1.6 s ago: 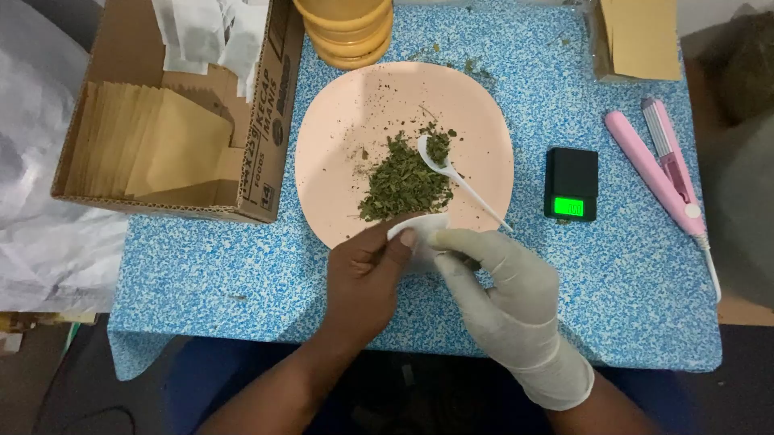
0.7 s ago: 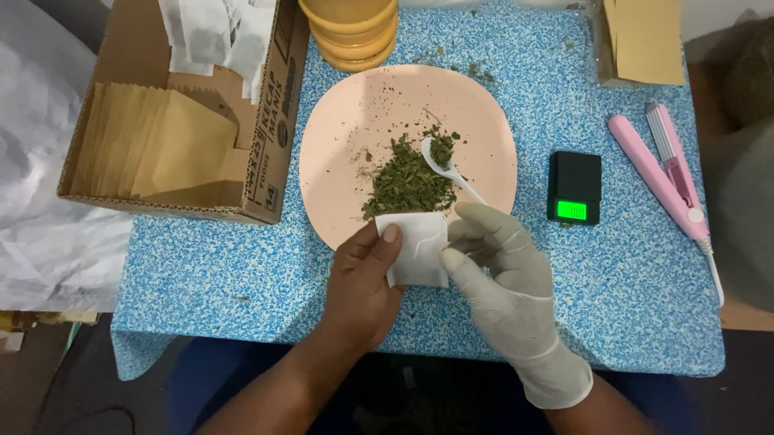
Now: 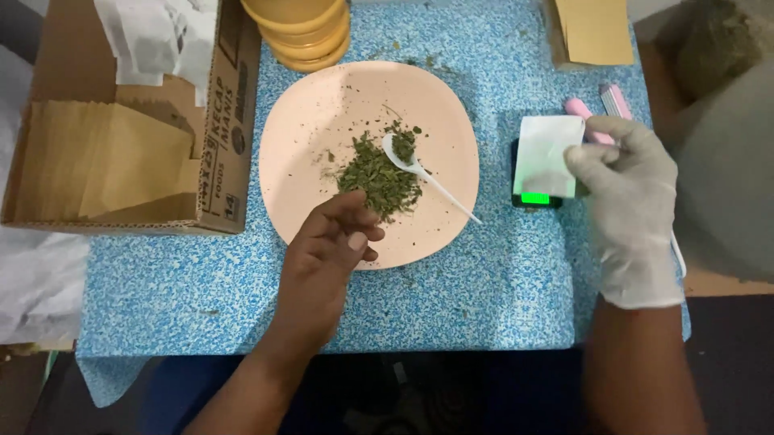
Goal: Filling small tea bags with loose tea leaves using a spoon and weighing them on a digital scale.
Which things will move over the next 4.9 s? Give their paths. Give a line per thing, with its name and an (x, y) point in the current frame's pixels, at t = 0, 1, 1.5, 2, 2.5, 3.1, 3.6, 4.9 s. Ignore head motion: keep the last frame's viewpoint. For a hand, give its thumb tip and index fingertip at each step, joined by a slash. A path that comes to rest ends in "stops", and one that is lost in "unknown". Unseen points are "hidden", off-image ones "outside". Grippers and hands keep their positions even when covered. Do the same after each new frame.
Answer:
small white tea bag: (548, 156) (545, 154) (545, 154) (545, 154) (545, 154) (545, 154) (545, 156) (389, 216)
left hand: (360, 235)/(362, 198) (365, 239)/(368, 204) (366, 240)/(369, 203) (367, 241)/(370, 205) (367, 242)/(371, 207) (500, 418)/(519, 413) (450, 348)/(443, 363) (365, 231)/(354, 180)
right hand: (572, 154)/(581, 129) (602, 134)/(594, 132) (626, 131)/(616, 122) (627, 128)/(620, 119) (624, 130)/(616, 121) (598, 138)/(595, 129) (580, 145)/(578, 129) (419, 224)/(427, 197)

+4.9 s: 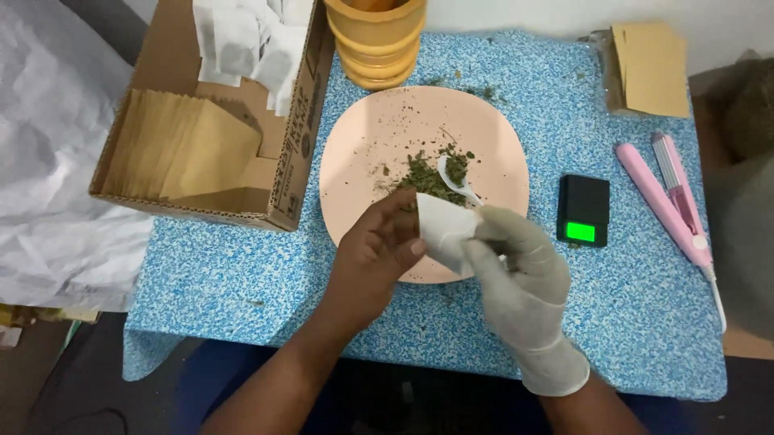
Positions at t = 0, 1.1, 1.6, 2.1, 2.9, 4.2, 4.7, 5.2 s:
small white tea bag: (446, 232) (373, 225) (376, 226) (383, 230) (403, 233) (407, 225) (409, 231) (423, 247)
white plastic spoon: (467, 192) (473, 188) (467, 193) (471, 191) (462, 213) (454, 204) (461, 193) (471, 200)
left hand: (424, 244)/(415, 194) (352, 216)/(354, 212) (353, 219)/(354, 215) (356, 221)/(364, 221) (382, 222)/(392, 218) (383, 219)/(398, 210) (381, 220)/(398, 215) (400, 237)/(413, 233)
right hand: (474, 243)/(488, 218) (499, 206)/(505, 198) (496, 210)/(501, 200) (498, 210)/(503, 200) (502, 244)/(503, 228) (498, 239)/(506, 230) (484, 215)/(489, 206) (439, 260)/(447, 237)

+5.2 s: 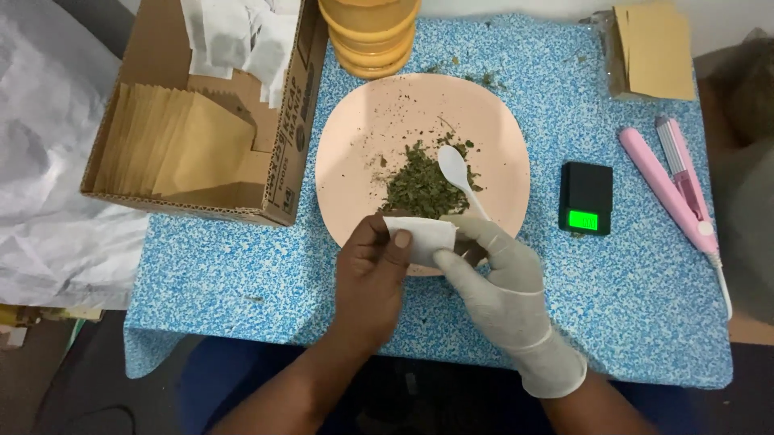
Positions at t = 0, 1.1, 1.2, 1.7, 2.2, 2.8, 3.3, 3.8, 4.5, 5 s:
small white tea bag: (422, 240) (620, 164) (616, 166) (601, 173) (599, 178) (599, 178) (599, 178) (599, 178) (598, 178) (635, 156)
left hand: (399, 231)/(412, 226) (407, 245)/(404, 209) (406, 245)/(405, 211) (411, 247)/(410, 215) stops
right hand: (439, 253)/(446, 230) (627, 177)/(636, 173) (623, 177)/(636, 169) (607, 184)/(622, 171) (653, 167)/(641, 167) (700, 159)/(676, 160) (695, 163)/(682, 155) (695, 162)/(682, 155) (611, 183)/(625, 173) (652, 169)/(675, 143)

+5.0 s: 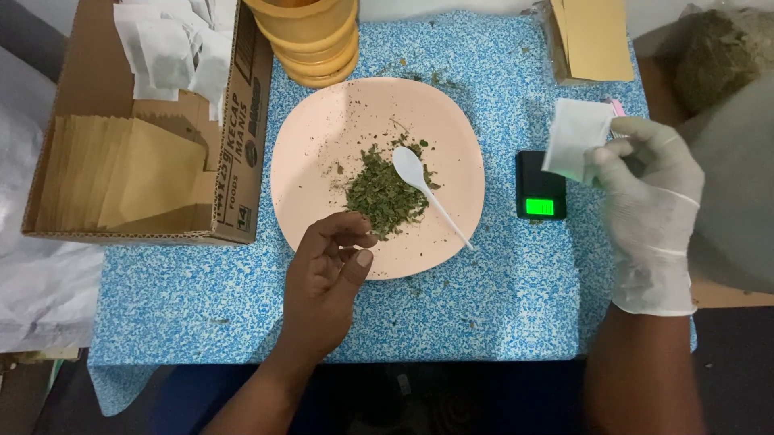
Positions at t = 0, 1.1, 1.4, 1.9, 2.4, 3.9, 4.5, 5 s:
small white tea bag: (577, 140) (555, 154) (551, 156) (553, 161) (553, 161) (496, 172) (364, 250) (358, 250)
left hand: (365, 253)/(361, 221) (366, 253)/(363, 223) (365, 253)/(363, 222) (364, 253)/(362, 221) (362, 253)/(360, 221) (393, 242)/(385, 199) (367, 258)/(366, 232) (361, 256)/(363, 232)
right hand: (594, 151)/(612, 124) (577, 160)/(586, 134) (580, 159)/(583, 141) (613, 146)/(603, 147) (621, 144)/(612, 142) (542, 177)/(536, 168) (545, 178)/(536, 143) (580, 189)/(557, 152)

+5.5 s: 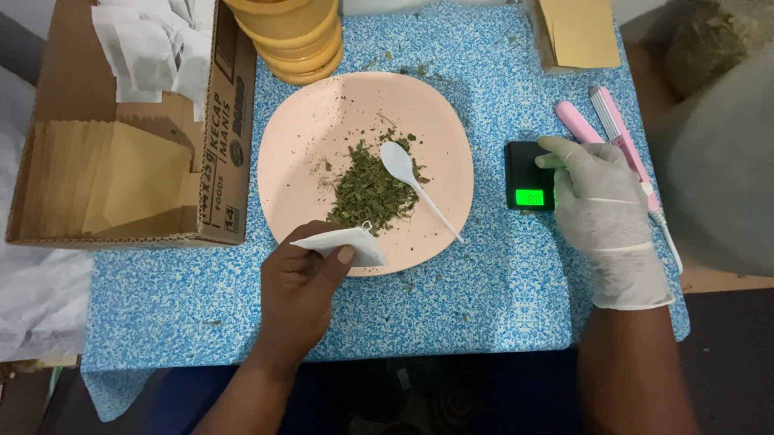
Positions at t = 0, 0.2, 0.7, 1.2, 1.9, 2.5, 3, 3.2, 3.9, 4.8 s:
small white tea bag: (347, 245) (348, 246) (348, 245) (349, 247) (361, 255) (495, 163) (540, 146) (538, 147) (536, 154) (536, 154)
left hand: (349, 252)/(349, 228) (348, 253)/(349, 228) (351, 250)/(355, 234) (351, 254)/(352, 234) (364, 261)/(362, 241) (353, 258)/(351, 233) stops
right hand: (566, 169)/(544, 141) (565, 173)/(543, 147) (567, 182)/(572, 130) (557, 194)/(564, 139) (433, 243)/(420, 212) (517, 178)/(519, 155) (554, 159)/(566, 144) (551, 160)/(563, 143) (581, 152)/(575, 141) (586, 148)/(578, 142)

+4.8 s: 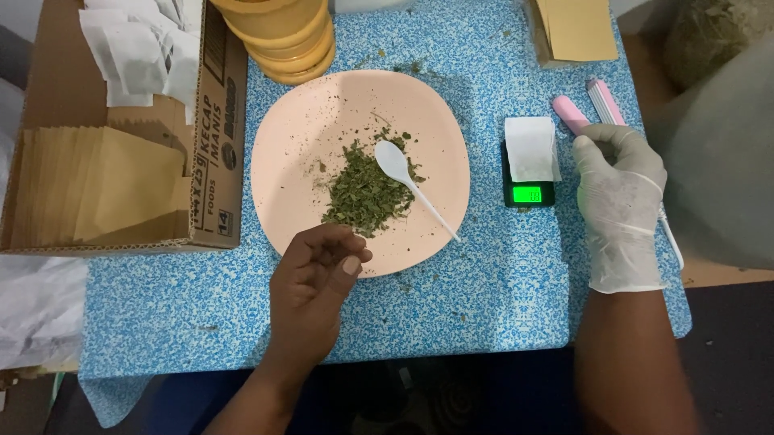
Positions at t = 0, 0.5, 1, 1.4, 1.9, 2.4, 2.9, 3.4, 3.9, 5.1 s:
small white tea bag: (532, 149) (532, 149) (536, 145) (407, 185) (297, 232) (282, 231) (276, 237) (290, 234) (301, 233) (331, 221)
white plastic spoon: (410, 184) (410, 184) (410, 184) (410, 184) (400, 182) (423, 150) (412, 163) (415, 164) (422, 164) (389, 174)
left hand: (351, 261)/(350, 235) (353, 260)/(351, 234) (346, 256)/(344, 230) (344, 243)/(336, 201) (283, 237)/(283, 231) (270, 228)/(258, 210) (241, 223)/(256, 211) (262, 223)/(274, 221) (275, 225)/(279, 217) (312, 214)/(323, 204)
right hand: (583, 143)/(574, 136) (576, 142)/(572, 134) (555, 156)/(564, 133) (414, 215)/(441, 172) (416, 201)/(429, 183) (444, 170)/(442, 156) (440, 166)/(436, 158) (441, 167)/(437, 163) (452, 172)/(450, 164) (427, 183)/(415, 166)

